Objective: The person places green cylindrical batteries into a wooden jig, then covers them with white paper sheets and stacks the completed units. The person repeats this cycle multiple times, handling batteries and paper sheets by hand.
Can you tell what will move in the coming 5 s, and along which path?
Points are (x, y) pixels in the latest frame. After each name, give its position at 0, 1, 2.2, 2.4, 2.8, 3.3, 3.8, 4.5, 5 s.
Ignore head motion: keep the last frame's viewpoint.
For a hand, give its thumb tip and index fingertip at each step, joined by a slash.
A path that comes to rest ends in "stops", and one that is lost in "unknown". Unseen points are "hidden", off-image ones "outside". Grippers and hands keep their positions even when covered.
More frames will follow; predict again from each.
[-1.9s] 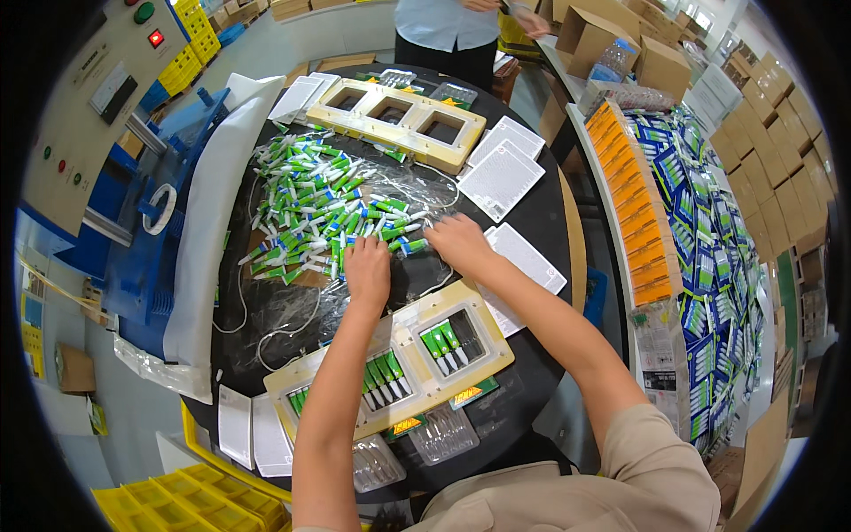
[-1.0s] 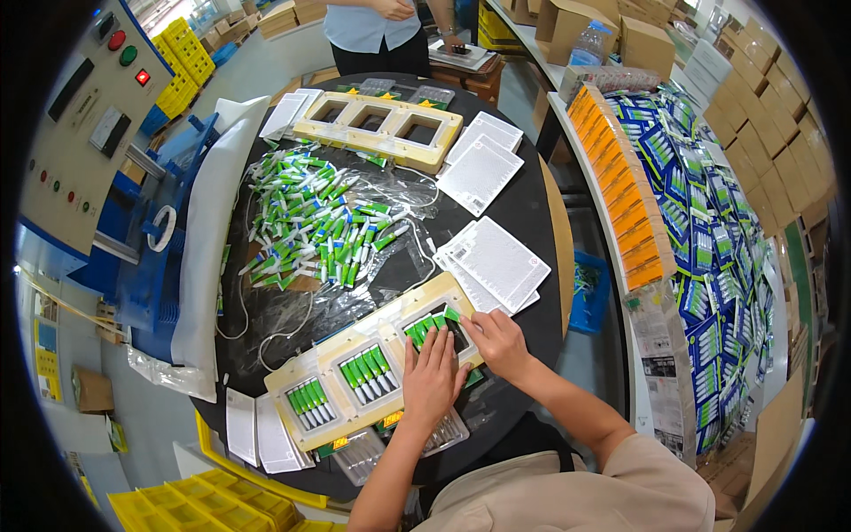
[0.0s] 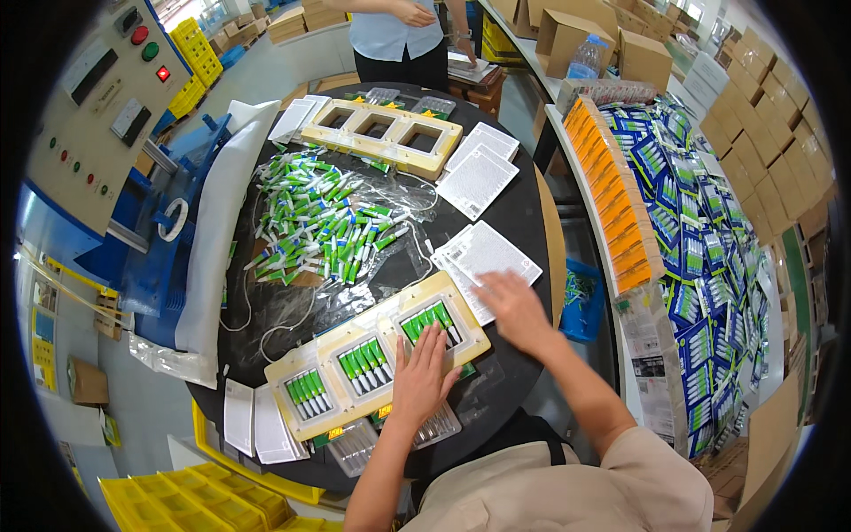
round black turntable: (388, 273) (388, 273) (388, 273) (388, 273) (388, 273) (388, 273) (388, 273) (388, 273) (359, 259)
wooden three-window jig: (379, 134) (379, 134) (379, 134) (379, 134) (379, 134) (379, 134) (379, 134) (379, 134) (401, 139)
white printed paper card: (497, 261) (435, 335) (436, 336) (436, 336) (436, 336) (436, 336) (421, 350) (375, 403) (375, 403)
white printed paper card: (277, 426) (270, 426) (282, 412) (308, 410) (302, 406) (298, 408) (295, 410) (254, 438) (254, 438)
white printed paper card: hidden (482, 273) (496, 260) (380, 365) stops
left hand: (461, 368)/(442, 331) (312, 423)/(295, 407) (325, 436)/(317, 416) (364, 427)/(352, 408) (364, 431)/(347, 409) unknown
right hand: (498, 310)/(477, 288) (453, 367)/(440, 348) (508, 311)/(496, 288) (411, 399)/(391, 383) (403, 406)/(388, 388) (374, 390)/(353, 358) (411, 348)/(401, 313) (520, 256)/(534, 238) (550, 319)/(545, 317)

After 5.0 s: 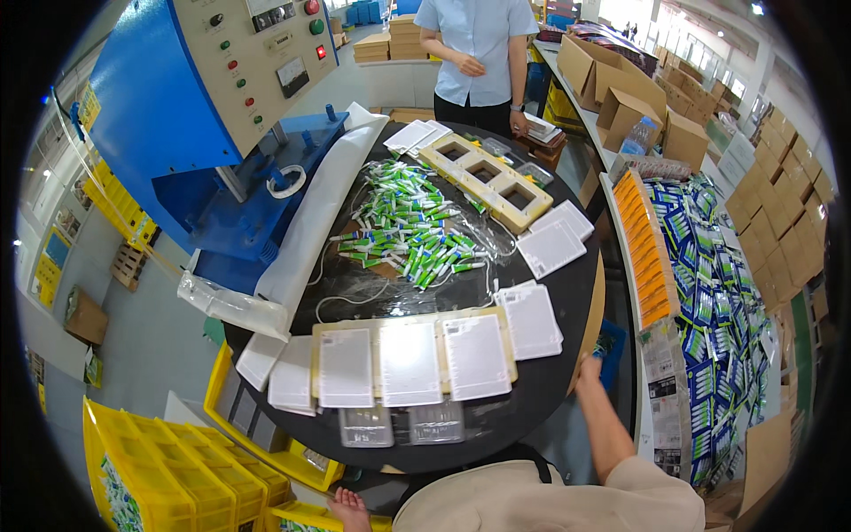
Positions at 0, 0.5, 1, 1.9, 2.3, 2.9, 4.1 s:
wooden three-window jig: (411, 356) (301, 334) hidden hidden hidden hidden hidden
wooden three-window jig: (484, 178) (520, 260) (462, 337) (441, 345) stops
wooden three-window jig: hidden (393, 152) (454, 161) (467, 165) stops
clear plastic blister tray: hidden hidden (524, 371) (499, 391) (500, 389) (441, 346) (441, 346)
clear plastic blister tray: hidden hidden (454, 418) (422, 420) (421, 423) (400, 426) (378, 367)
clear plastic blister tray: hidden hidden hidden hidden hidden (498, 393) (500, 322)
left hand: (323, 496)/(338, 487) (353, 473)/(375, 461) (269, 416)/(283, 407) (426, 452)/(423, 446) (416, 452)/(417, 450) (410, 445)/(408, 442) (380, 392)/(377, 386)
right hand: (579, 354)/(575, 353) (520, 396)/(511, 393) (527, 388)/(529, 377) (510, 414)/(505, 410) (511, 416)/(511, 410) (489, 393)/(484, 380) (417, 392)/(415, 381)

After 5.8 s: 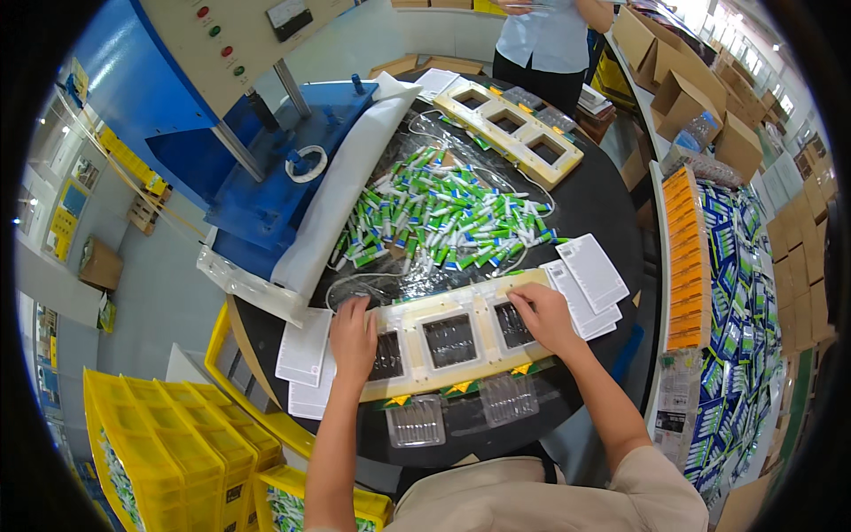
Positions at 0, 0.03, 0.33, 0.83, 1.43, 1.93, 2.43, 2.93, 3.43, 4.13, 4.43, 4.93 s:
green and white tube: hidden hidden (375, 242) (358, 349) (365, 351) stops
green and white tube: hidden hidden (418, 239) (371, 347) (370, 350) stops
green and white tube: hidden hidden hidden hidden hidden hidden (394, 337) (377, 348) stops
green and white tube: hidden hidden hidden hidden hidden hidden (351, 248) (327, 320) (381, 348) (385, 345) (386, 352) (386, 352)
green and white tube: hidden hidden hidden hidden hidden hidden hidden (364, 255) (390, 266) (394, 345) stops
left hand: (375, 318)/(368, 302) (369, 300)/(364, 283) (380, 266)/(377, 257) (368, 378)/(371, 364) (376, 385)/(376, 367) (362, 345)/(358, 325) (353, 267)/(352, 264) (332, 331)/(327, 324) (399, 382)/(400, 365) (409, 388)/(394, 357) (403, 389)/(394, 357) (402, 284)/(396, 272)
right hand: (507, 305)/(507, 296) (499, 294)/(498, 286) (410, 260)/(417, 249) (390, 370)/(386, 358) (387, 383)/(382, 364) (383, 284)/(382, 279) (402, 346)/(397, 331) (381, 371)/(383, 348) (397, 276)/(395, 264) (406, 366)/(404, 349) (410, 364)/(407, 345) (441, 255)/(459, 259)

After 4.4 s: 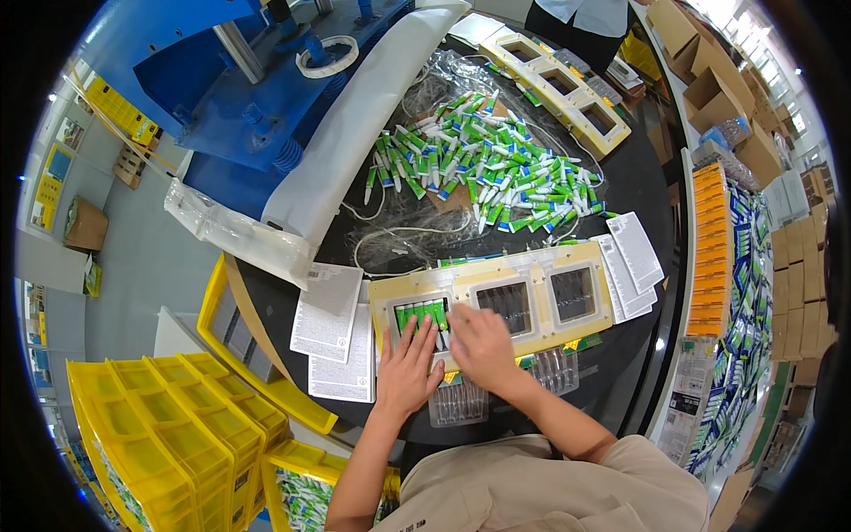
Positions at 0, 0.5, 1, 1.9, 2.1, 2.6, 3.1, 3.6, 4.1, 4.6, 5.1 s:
green and white tube: hidden (495, 209) (508, 228) (485, 311) stops
green and white tube: hidden hidden (453, 193) (493, 305) (493, 302) (495, 305) stops
green and white tube: hidden hidden hidden (489, 207) (524, 282) (516, 306) stops
green and white tube: hidden hidden hidden hidden hidden hidden (531, 230) (518, 297) (525, 302) stops
green and white tube: hidden hidden hidden hidden hidden hidden (498, 181) (489, 335) (530, 300) (527, 296) (534, 304)
left hand: (440, 362)/(432, 326) (448, 242)/(440, 229) (460, 199)/(450, 196) (499, 329)/(498, 319) (503, 338)/(493, 317) (488, 328)/(487, 302) (494, 203)/(488, 197) (475, 358)/(487, 342) (520, 332)/(528, 311) (524, 330)/(520, 311) (527, 235)/(516, 225)
right hand: (454, 335)/(453, 315) (481, 211)/(500, 218) (502, 239)/(512, 235) (486, 221)/(492, 216) (529, 296)/(527, 281) (519, 265)/(524, 263) (525, 227)/(536, 224) (517, 325)/(509, 305) (555, 317)/(551, 306) (569, 290)/(566, 279) (551, 220)/(549, 216)

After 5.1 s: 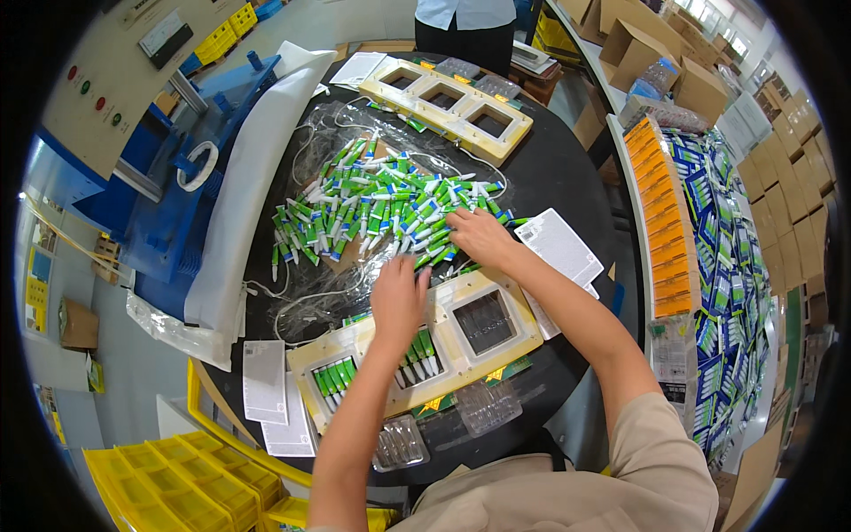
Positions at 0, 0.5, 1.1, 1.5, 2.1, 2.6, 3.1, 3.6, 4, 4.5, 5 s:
green and white tube: (452, 221) (490, 240) (468, 325) stops
green and white tube: hidden (405, 289) (483, 349) (471, 316) (476, 323) stops
green and white tube: hidden hidden hidden (462, 245) (479, 313) (484, 316) (496, 304) (482, 314) (483, 314) (483, 323) (483, 323)
left hand: (428, 272)/(414, 265) (402, 288)/(391, 282) (476, 364)/(485, 351) (493, 352)/(482, 328) (479, 359)/(472, 329) (443, 386)/(422, 351) (442, 384)/(423, 350) (439, 355)/(427, 329) (473, 341)/(473, 321) (474, 354)/(472, 327) (445, 261)/(438, 256)
right hand: (463, 244)/(460, 241) (489, 264)/(481, 251) (487, 281)/(487, 264) (468, 251)/(473, 245) (486, 342)/(482, 326) (485, 327)/(493, 316) (505, 318)/(505, 303) (486, 334)/(486, 316) (484, 329)/(486, 312) (494, 300)/(491, 286) (513, 272)/(512, 262)

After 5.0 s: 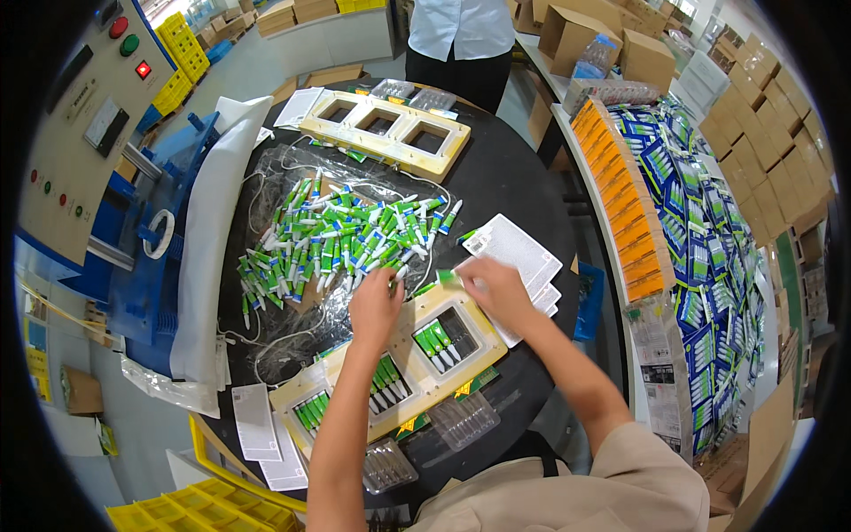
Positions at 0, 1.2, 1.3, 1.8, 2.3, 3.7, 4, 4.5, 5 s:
white printed paper card: (513, 255) (513, 255) (513, 255) (504, 251) (461, 349) stops
white printed paper card: (255, 422) (255, 422) (255, 422) (255, 422) (261, 424) (312, 435) (313, 439) (323, 423) (326, 418)
green and white tube: (451, 277) (451, 325) (452, 324) (458, 326) hidden hidden hidden hidden hidden
green and white tube: (398, 275) (443, 332) (444, 332) (450, 330) hidden hidden hidden hidden hidden
left hand: (401, 286)/(393, 282) (463, 364)/(434, 327) (462, 365)/(433, 328) (314, 433)/(287, 412) (307, 470)/(271, 435) (335, 462)/(327, 440) (334, 468)/(326, 445) (357, 453)/(344, 430) (372, 440)/(349, 419)
right hand: (467, 286)/(464, 276) (461, 346)/(453, 318) (464, 346)/(454, 318) (537, 275)/(516, 259) (489, 380)/(475, 361) (421, 405)/(403, 381) (472, 346)/(448, 324) (545, 316)/(522, 297) (561, 312)/(540, 291)

